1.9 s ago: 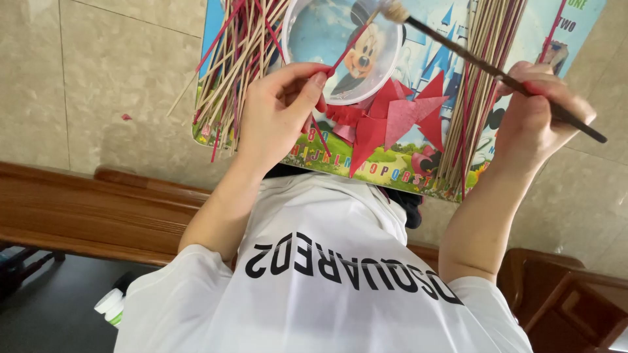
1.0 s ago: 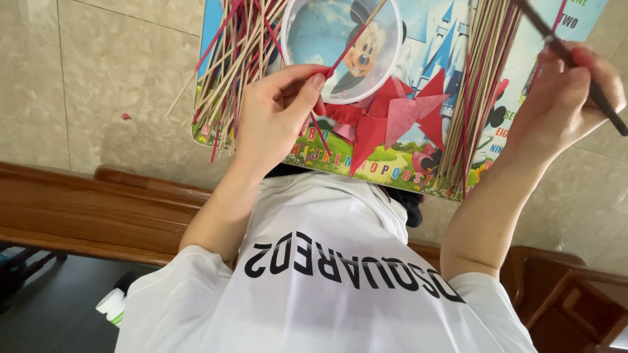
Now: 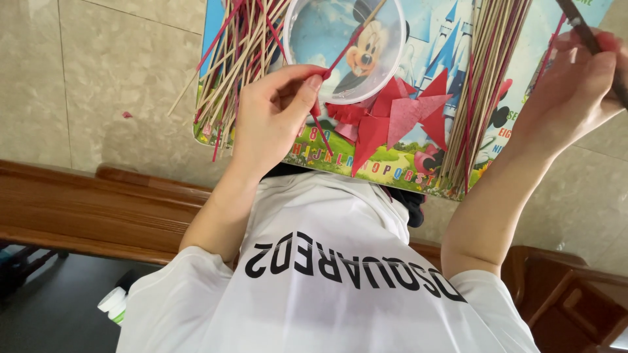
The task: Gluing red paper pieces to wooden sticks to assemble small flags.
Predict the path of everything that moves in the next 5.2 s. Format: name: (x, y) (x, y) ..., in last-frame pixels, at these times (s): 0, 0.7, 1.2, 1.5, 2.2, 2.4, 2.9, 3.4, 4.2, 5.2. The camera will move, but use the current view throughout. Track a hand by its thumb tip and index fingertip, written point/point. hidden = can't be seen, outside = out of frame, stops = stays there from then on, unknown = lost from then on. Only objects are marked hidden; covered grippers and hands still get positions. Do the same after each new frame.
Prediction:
dark-handled glue brush: (574, 18) (482, 35) stops
thin red and tan wooden stick: (332, 69) (479, 101) (584, 195) (606, 186) (528, 128) (523, 128) (519, 127) (513, 129) (512, 126) (519, 119)
pinkish-red paper triangle: (410, 114) (421, 113) (427, 113) (476, 104) (582, 67) (594, 68) (612, 81) (597, 85) (581, 82) (579, 88)
left hand: (315, 83)/(325, 75) (440, 124)/(446, 112) (406, 126)/(409, 103) (452, 111)/(454, 96) (553, 48)/(570, 26) (558, 51)/(570, 34) (562, 69)/(574, 51) (559, 70)/(566, 49) (561, 57)/(568, 51) (559, 61)/(560, 58)
right hand: (600, 60)/(597, 42) (473, 125)/(455, 109) outside/(616, 174) outside/(603, 178) (519, 157)/(497, 153) (514, 157)/(492, 153) (514, 157)/(493, 153) (507, 155)/(489, 151) (509, 151)/(489, 148) (517, 127)/(517, 123)

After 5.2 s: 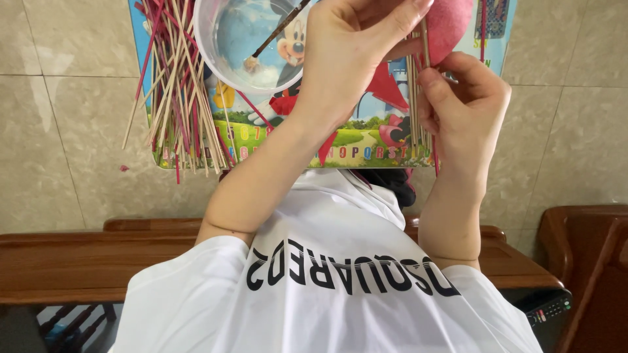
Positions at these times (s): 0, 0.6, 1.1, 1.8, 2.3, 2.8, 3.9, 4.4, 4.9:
pinkish-red paper triangle: (446, 20) (449, 21) (451, 23) (447, 25) (452, 27) (451, 29) (460, 28) (459, 32) (449, 32)
left hand: (415, 1)/outside (419, 5)/outside (413, 13)/(428, 2) (403, 14)/(419, 6) (427, 40)/(426, 18) (416, 34)/(427, 12) (426, 45)/(424, 15) (414, 35)/(420, 15) (401, 17)/(400, 33)
right hand: (429, 74)/(429, 71) (429, 73)/(435, 76) (435, 78)/(437, 75) (433, 80)/(439, 84) (433, 74)/(439, 79) (435, 77)/(441, 79) (427, 58)/(439, 70) (434, 63)/(444, 90) (424, 68)/(435, 80)

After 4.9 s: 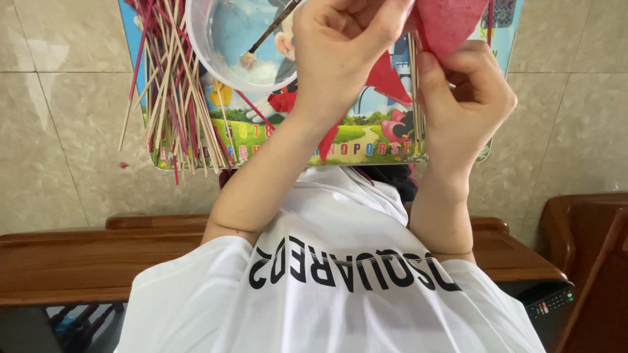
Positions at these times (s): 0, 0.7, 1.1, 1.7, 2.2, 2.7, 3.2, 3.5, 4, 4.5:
thin red and tan wooden stick: (422, 47) (420, 51) (420, 55) (426, 49) (415, 49) (411, 46) (419, 46) (427, 50) (457, 47) (442, 69)
pinkish-red paper triangle: (451, 18) (473, 15) (451, 16) (452, 14) (431, 17) (402, 11) (402, 9) (434, 8) (505, 17) (508, 27)
left hand: (400, 2)/(399, 21) (406, 6)/outside (397, 2)/(409, 2) (407, 12)/outside outside/(395, 17) outside (406, 17)/(393, 17) (423, 29)/(434, 21) (462, 59)/(465, 51) (458, 76)/(458, 60)
right hand: (425, 57)/(437, 70) (422, 61)/(418, 70) (417, 61)/(425, 64) (427, 57)/(429, 57) (415, 58)/(412, 63) (413, 58)/(412, 34) (422, 54)/(418, 32) (437, 46)/(430, 48) (502, 35)/(498, 41) (535, 36)/(523, 46)

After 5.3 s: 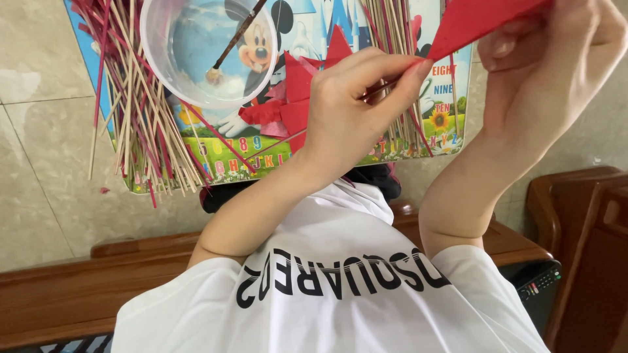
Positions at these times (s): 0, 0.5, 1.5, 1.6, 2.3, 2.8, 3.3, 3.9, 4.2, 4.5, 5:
dark-handled glue brush: (261, 4) (261, 4) (261, 4) (261, 4) (261, 4) (261, 4) (261, 4) (261, 4) (271, 17) (331, 57) (314, 77)
thin red and tan wooden stick: hidden hidden hidden hidden hidden hidden hidden (331, 54) outside (145, 91) (171, 89)
left hand: (422, 71)/(419, 64) (422, 72)/(421, 60) outside (8, 6)/(18, 33) unknown
right hand: (573, 5)/(530, 37) (575, 5)/(546, 24) (506, 50)/(488, 56) (473, 54)/(460, 59) (416, 66)/(406, 63) (399, 23)/(414, 2) (394, 27)/(404, 21) (355, 69)/(353, 65) outside (325, 67)/(307, 55) (337, 94)/(313, 79)

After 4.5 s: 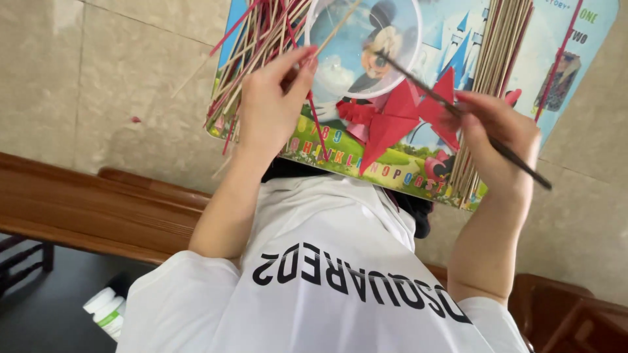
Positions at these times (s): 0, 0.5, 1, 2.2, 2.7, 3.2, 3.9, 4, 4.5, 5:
dark-handled glue brush: (456, 113) (434, 120) (446, 121) (464, 97) (453, 104) (456, 107) (452, 108) (440, 112) (444, 112) (449, 102)
thin red and tan wooden stick: (309, 61) (325, 70) (328, 69) (331, 64) (330, 64) (332, 65) (338, 66) stops
left hand: (316, 63)/(314, 50) (339, 66)/(329, 60) (340, 65)/(330, 58) (339, 62)/(333, 55) (340, 60)/(333, 54) (339, 62)/(333, 55) (341, 64)/(336, 59) (342, 62)/(337, 57) (342, 63)/(338, 56) (345, 67)/(342, 60)
right hand: (457, 119)/(447, 103) (453, 144)/(446, 123) (474, 134)/(465, 118) (468, 131)/(465, 113) (470, 131)/(464, 114) (485, 124)/(476, 108) (471, 133)/(475, 111) (462, 139)/(464, 120) (456, 139)/(455, 125) (478, 135)/(461, 115)

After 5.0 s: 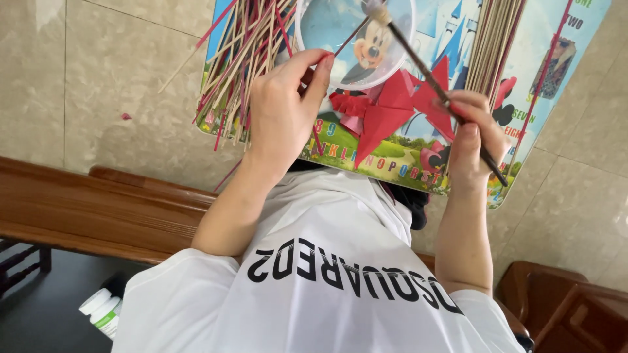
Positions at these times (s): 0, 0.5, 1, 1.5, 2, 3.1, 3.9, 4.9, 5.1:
dark-handled glue brush: (440, 94) (438, 86) (471, 65) (420, 104) (432, 98) (421, 113) hidden (466, 45) (466, 45)
thin red and tan wooden stick: (324, 67) (323, 65) (319, 63) (321, 64) (320, 68) (318, 63) hidden (539, 186) (510, 169)
red paper triangle: (433, 98) (433, 98) (433, 98) (433, 98) (433, 98) (433, 98) (433, 98) (449, 111) (456, 110)
left hand: (329, 63)/(325, 56) (328, 62)/(324, 54) (324, 62)/(321, 54) (324, 62)/(320, 54) (325, 66)/(320, 57) (324, 61)/(319, 50) (400, 117)/(403, 101) (460, 102)/(466, 73) (464, 101)/(457, 89)
right hand: (469, 129)/(452, 109) (443, 128)/(443, 110) (469, 105)/(470, 85) (436, 132)/(433, 117) (444, 133)/(441, 116) (451, 141)/(440, 127) (469, 103)/(464, 91) (547, 182)/(535, 172) (521, 156)/(509, 150)

